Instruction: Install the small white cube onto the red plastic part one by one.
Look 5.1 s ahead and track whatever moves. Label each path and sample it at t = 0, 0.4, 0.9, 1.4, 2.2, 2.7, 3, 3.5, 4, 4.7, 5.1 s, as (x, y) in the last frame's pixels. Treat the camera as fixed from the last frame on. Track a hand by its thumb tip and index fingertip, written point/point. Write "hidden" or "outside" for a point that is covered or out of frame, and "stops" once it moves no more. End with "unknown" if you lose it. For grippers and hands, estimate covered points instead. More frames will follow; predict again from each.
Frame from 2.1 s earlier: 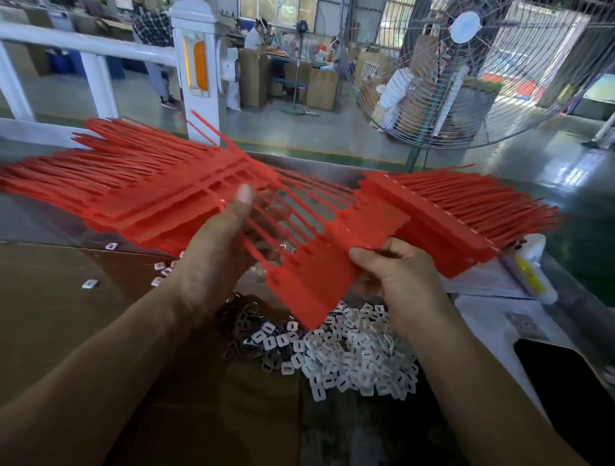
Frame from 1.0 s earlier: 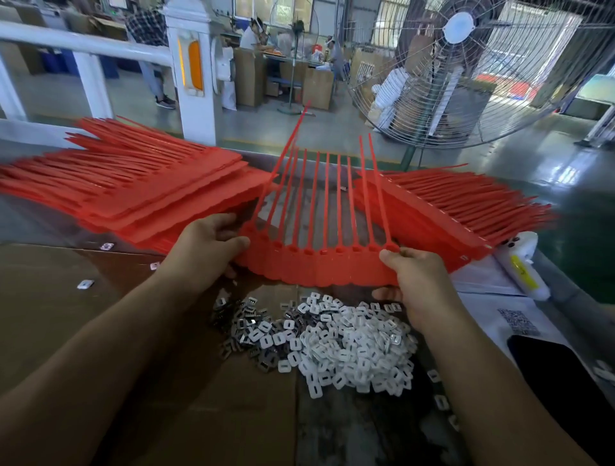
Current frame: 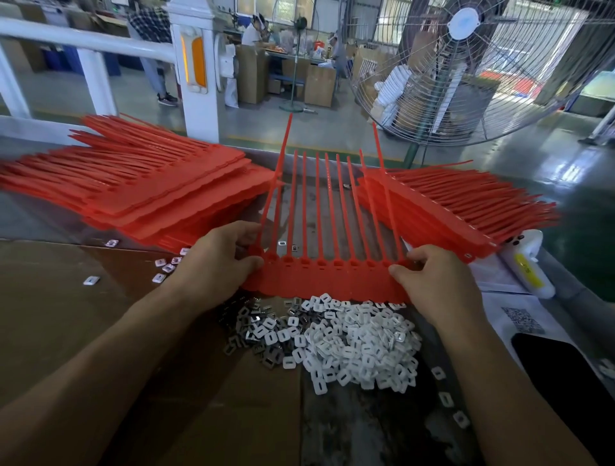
red plastic seal strip: (325, 263) (330, 253) (332, 258) (333, 259) (331, 254) (331, 254) (315, 266) (299, 271) stops
small square insert: hidden hidden hidden hidden hidden (323, 269) (316, 265) (305, 258) (301, 263) hidden hidden
left hand: (262, 260)/(272, 227) (261, 264)/(270, 231) (260, 267)/(273, 226) (264, 263)/(277, 231) (239, 205)/(251, 183) (274, 256)/(275, 242) (276, 280)/(283, 253) (295, 267)/(302, 246) (301, 272)/(304, 257) (259, 261)/(266, 255) (255, 264)/(261, 260)
right hand: (390, 264)/(401, 257) (297, 302)/(286, 289) (296, 310)/(289, 307) (298, 301)/(297, 307) (312, 285)/(307, 292) (326, 258)/(318, 263) (337, 248)/(321, 247) (312, 253)/(304, 258) (307, 255)/(298, 270) (309, 258)/(301, 268) (305, 264)/(301, 276)

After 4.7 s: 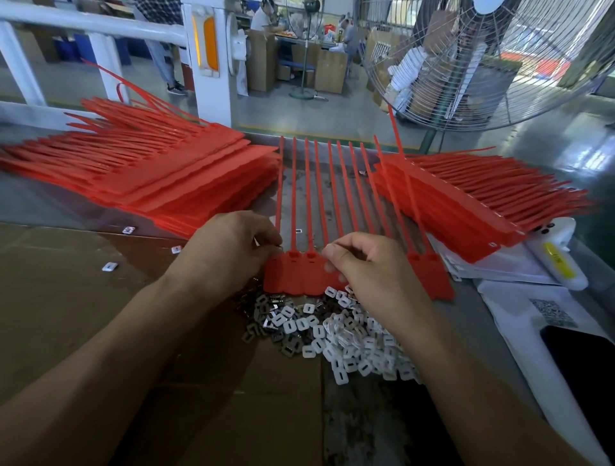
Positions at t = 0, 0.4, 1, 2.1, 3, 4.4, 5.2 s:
left hand: (276, 247)/(282, 242) (271, 251)/(277, 247) (273, 253)/(277, 246) (255, 236)/(280, 239) (319, 261)/(324, 251) (285, 250)/(297, 246) (286, 249)/(297, 245)
right hand: (327, 245)/(319, 254) (324, 250)/(319, 262) (324, 249)/(318, 259) (315, 305)/(318, 307) (325, 248)/(326, 235) (314, 311)/(309, 303) (319, 299)/(325, 303)

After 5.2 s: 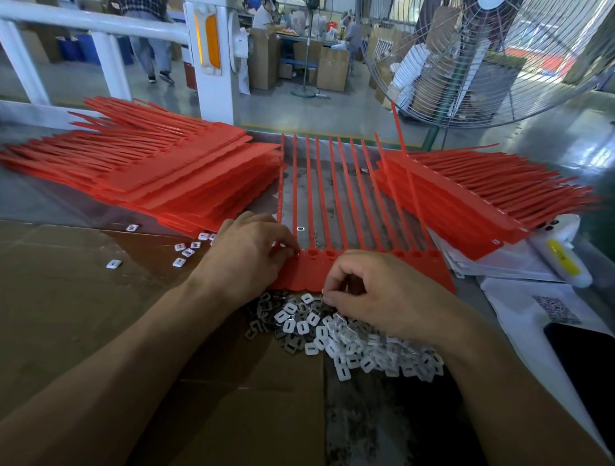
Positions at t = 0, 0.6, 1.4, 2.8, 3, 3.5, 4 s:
small square insert: hidden (324, 262) (325, 255) (326, 248) (314, 247) hidden hidden
left hand: (290, 246)/(301, 242) (320, 265)/(323, 258) (325, 261)/(323, 257) (328, 252)/(328, 244) (315, 236)/(311, 232) (316, 245)/(314, 239) (316, 246)/(315, 240)
right hand: (322, 296)/(329, 299) (326, 265)/(325, 255) (327, 257)/(323, 257) (336, 242)/(327, 256) (350, 230)/(338, 246) (340, 242)/(335, 249) (338, 245)/(334, 253)

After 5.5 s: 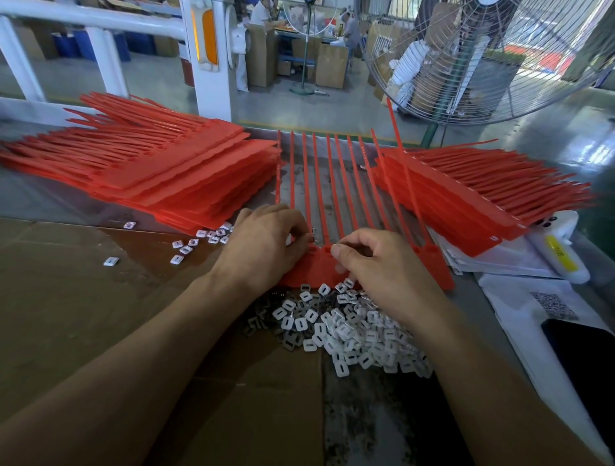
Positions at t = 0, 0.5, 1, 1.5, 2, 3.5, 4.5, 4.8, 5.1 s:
small square insert: hidden hidden (343, 236) (333, 249) hidden hidden hidden hidden hidden
left hand: (312, 231)/(308, 234) (337, 238)/(332, 236) (289, 242)/(314, 238) (292, 243)/(317, 237) (298, 248)/(314, 241) (292, 252)/(310, 244) (295, 250)/(312, 242) stops
right hand: (335, 241)/(331, 252) (342, 233)/(336, 243) (347, 225)/(345, 236) (337, 234)/(334, 248) (328, 238)/(331, 244) (302, 292)/(303, 287) (353, 237)/(352, 242) (349, 239)/(345, 248) (345, 240)/(344, 245)

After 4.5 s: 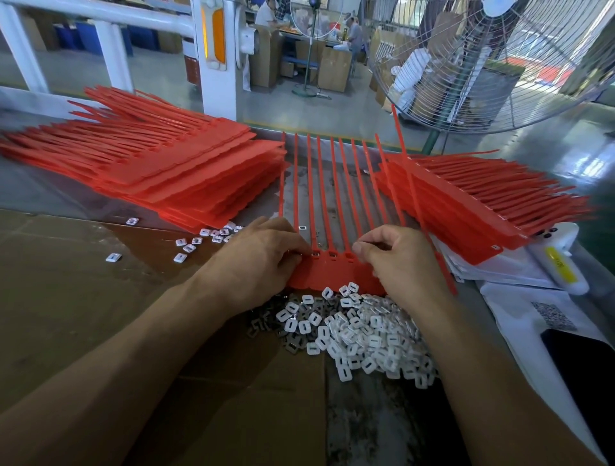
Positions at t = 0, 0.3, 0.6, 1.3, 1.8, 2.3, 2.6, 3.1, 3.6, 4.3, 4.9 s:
small square insert: hidden hidden hidden hidden hidden hidden hidden hidden (339, 257) (359, 248) (356, 249)
right hand: (356, 241)/(356, 246) (352, 243)/(348, 251) (348, 244)/(348, 249) (327, 276)/(323, 273) (313, 305)/(317, 300) (314, 300)/(313, 301) (313, 303)/(313, 302) (313, 296)/(316, 292) (339, 262)/(330, 252) (357, 248)/(355, 240) (358, 245)/(353, 238)

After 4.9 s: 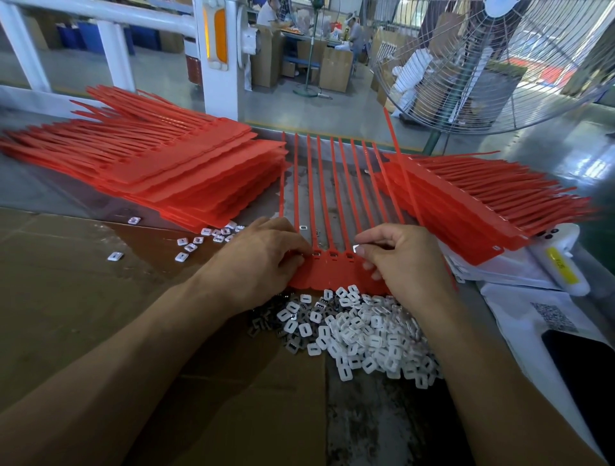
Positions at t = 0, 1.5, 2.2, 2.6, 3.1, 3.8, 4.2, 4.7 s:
left hand: (302, 254)/(316, 244) (303, 255)/(317, 244) (300, 257)/(316, 246) (301, 256)/(317, 247) (323, 252)/(327, 238) (326, 243)/(328, 239) (327, 243)/(326, 240) (322, 253)/(323, 251)
right hand: (359, 246)/(354, 238) (363, 250)/(349, 245) (316, 306)/(312, 303) (319, 289)/(322, 286) (341, 244)/(335, 240) (337, 243)/(330, 232) (333, 244)/(334, 240) (373, 244)/(368, 242)

